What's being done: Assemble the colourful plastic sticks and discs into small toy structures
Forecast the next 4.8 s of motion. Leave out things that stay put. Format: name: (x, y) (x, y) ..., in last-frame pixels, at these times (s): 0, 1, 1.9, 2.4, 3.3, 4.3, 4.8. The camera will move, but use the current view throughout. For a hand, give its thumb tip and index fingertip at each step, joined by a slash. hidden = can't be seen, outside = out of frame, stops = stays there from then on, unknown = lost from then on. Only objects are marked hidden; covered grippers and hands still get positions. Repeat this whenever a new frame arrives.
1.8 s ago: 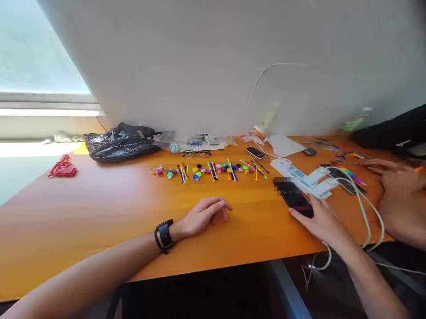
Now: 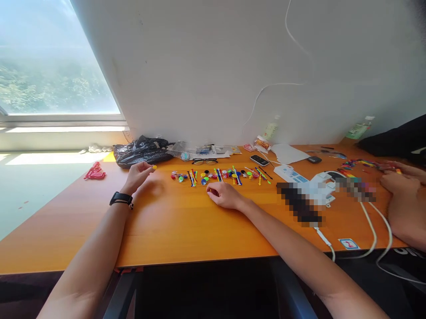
yellow plastic disc: (154, 167) (203, 197) (205, 218) stops
yellow plastic stick: (191, 178) (191, 178) hidden hidden hidden (204, 183) (205, 183)
left hand: (156, 170)/(152, 172) (194, 182)/(192, 187) (195, 184)/(197, 187) (196, 184)/(196, 185) (197, 181)/(197, 179) (201, 183)/(204, 183) (203, 188)/(206, 184)
right hand: (210, 194)/(209, 197) (201, 198)/(203, 196) (199, 218)/(203, 214) (199, 216)/(204, 214) (199, 216)/(204, 214) (209, 183)/(204, 180) (205, 187)/(203, 191)

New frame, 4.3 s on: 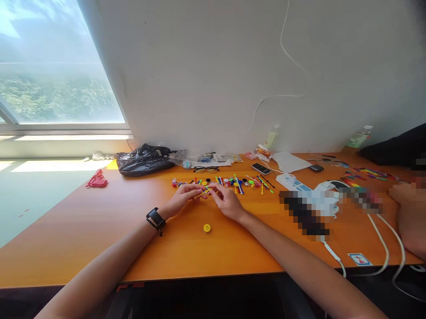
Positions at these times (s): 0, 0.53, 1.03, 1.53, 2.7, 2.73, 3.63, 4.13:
yellow plastic stick: (206, 191) (206, 192) (195, 187) hidden (217, 179) (216, 177) (216, 178) (213, 178)
left hand: (203, 191)/(206, 191) (204, 196)/(208, 192) (196, 182)/(193, 194) unknown
right hand: (210, 191)/(206, 188) (206, 195)/(205, 199) (211, 187)/(206, 190) (212, 187)/(205, 181) (217, 181)/(216, 184) (216, 181)/(216, 184) (216, 181)/(218, 184) (214, 182)/(212, 187)

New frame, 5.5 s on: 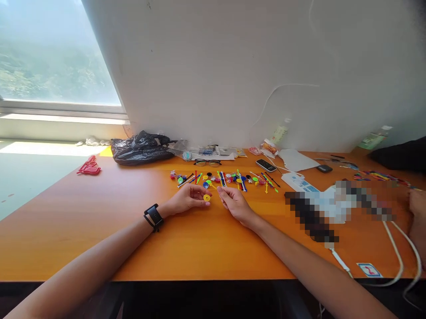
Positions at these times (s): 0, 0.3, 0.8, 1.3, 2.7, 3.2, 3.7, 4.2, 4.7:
yellow plastic disc: (207, 198) (208, 197) (207, 199) (208, 198) hidden hidden (206, 198) (206, 186) (206, 187)
yellow plastic stick: (214, 187) (212, 189) (211, 193) (214, 192) (209, 196) (206, 198) (203, 199) (206, 187) (206, 192)
left hand: (211, 205)/(212, 197) (212, 208)/(214, 197) (213, 207)/(214, 201) (212, 210)/(215, 198) (211, 200)/(214, 196) (213, 200)/(215, 196) (208, 193)/(211, 191) (205, 187)/(206, 184) (204, 187)/(206, 184)
right hand: (219, 188)/(224, 201) (217, 192)/(220, 203) (215, 195)/(221, 204) (216, 192)/(213, 197) (216, 198)/(212, 202) (216, 198)/(213, 202) (216, 195)/(213, 193) (225, 188)/(228, 214) (229, 183)/(227, 206)

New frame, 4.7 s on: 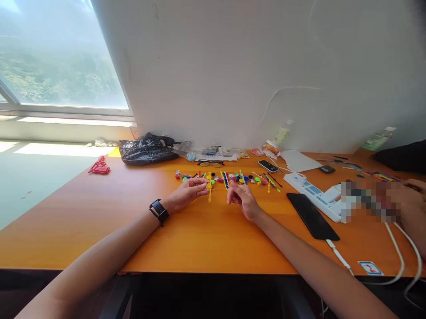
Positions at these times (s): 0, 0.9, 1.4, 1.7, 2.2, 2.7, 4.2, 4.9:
yellow plastic disc: (209, 186) (208, 190) (207, 194) stops
yellow plastic stick: (210, 191) (212, 190) (207, 195) (205, 199) (207, 197) stops
left hand: (207, 186)/(209, 183) (211, 192)/(210, 189) (212, 196)/(205, 197) (210, 198)/(208, 199) (207, 201)/(215, 197) (204, 185)/(205, 182) (199, 182)/(200, 185) (198, 182)/(198, 185)
right hand: (231, 183)/(229, 205) (230, 181)/(228, 203) (228, 183)/(226, 204) (223, 186)/(222, 203) (214, 199)/(213, 195) (215, 199)/(213, 195) (217, 199)/(214, 198) (214, 203)/(207, 200)

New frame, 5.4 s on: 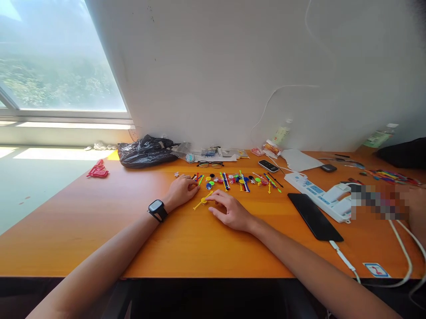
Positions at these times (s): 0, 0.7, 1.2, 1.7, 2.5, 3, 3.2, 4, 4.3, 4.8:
yellow plastic stick: (202, 201) (203, 204) (198, 210) stops
red plastic stick: (198, 178) (198, 178) (196, 180) (211, 181) (218, 187) (220, 183) (223, 183) (222, 180) (216, 191) (215, 194)
left hand: (199, 186)/(198, 189) (192, 187)/(193, 189) (193, 185)/(192, 188) (203, 185)/(200, 189) (206, 178)/(200, 192) (212, 189)/(212, 184) (212, 194)/(213, 186) (211, 192)/(211, 184) (215, 198)/(215, 188) (215, 196)/(216, 192)
right hand: (212, 209)/(205, 202) (211, 211)/(204, 202) (212, 213)/(205, 203) (220, 194)/(215, 180) (222, 190)/(227, 200) (224, 188)/(223, 192) (226, 186)/(224, 185) (227, 183)/(228, 186) (219, 193)/(218, 195) (218, 196)/(215, 198)

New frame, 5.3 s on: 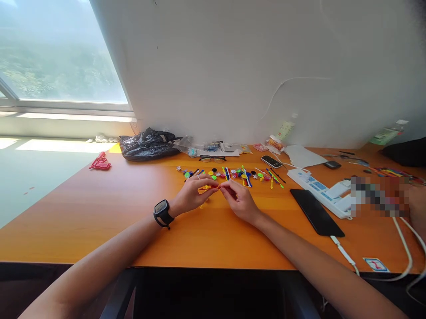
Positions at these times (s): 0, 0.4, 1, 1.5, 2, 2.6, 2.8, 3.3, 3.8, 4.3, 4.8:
red plastic disc: (215, 188) (216, 188) (215, 185) (212, 186) (211, 186) (218, 188) (218, 189) (221, 194) (214, 198) (214, 194) (214, 194)
red plastic stick: (218, 187) (215, 190) (217, 190) (213, 186) (213, 184) (218, 189) (219, 190) (223, 201) (214, 202) (216, 196) (215, 197)
left hand: (218, 191)/(221, 187) (217, 189)/(219, 186) (214, 187)/(214, 183) (214, 187)/(213, 182) (214, 188)/(213, 183) (217, 192)/(215, 187) (219, 194)/(216, 189) (209, 189)/(213, 186) (199, 202)/(204, 197) (202, 197)/(208, 191) (189, 172)/(190, 169)
right hand: (222, 189)/(219, 191) (224, 187)/(221, 188) (237, 182)/(241, 205) (229, 185)/(231, 199) (222, 194)/(215, 185) (221, 190)/(216, 186) (221, 189)/(217, 188) (217, 193)/(219, 192) (217, 202)/(211, 192) (217, 197)/(211, 188) (221, 199)/(213, 187)

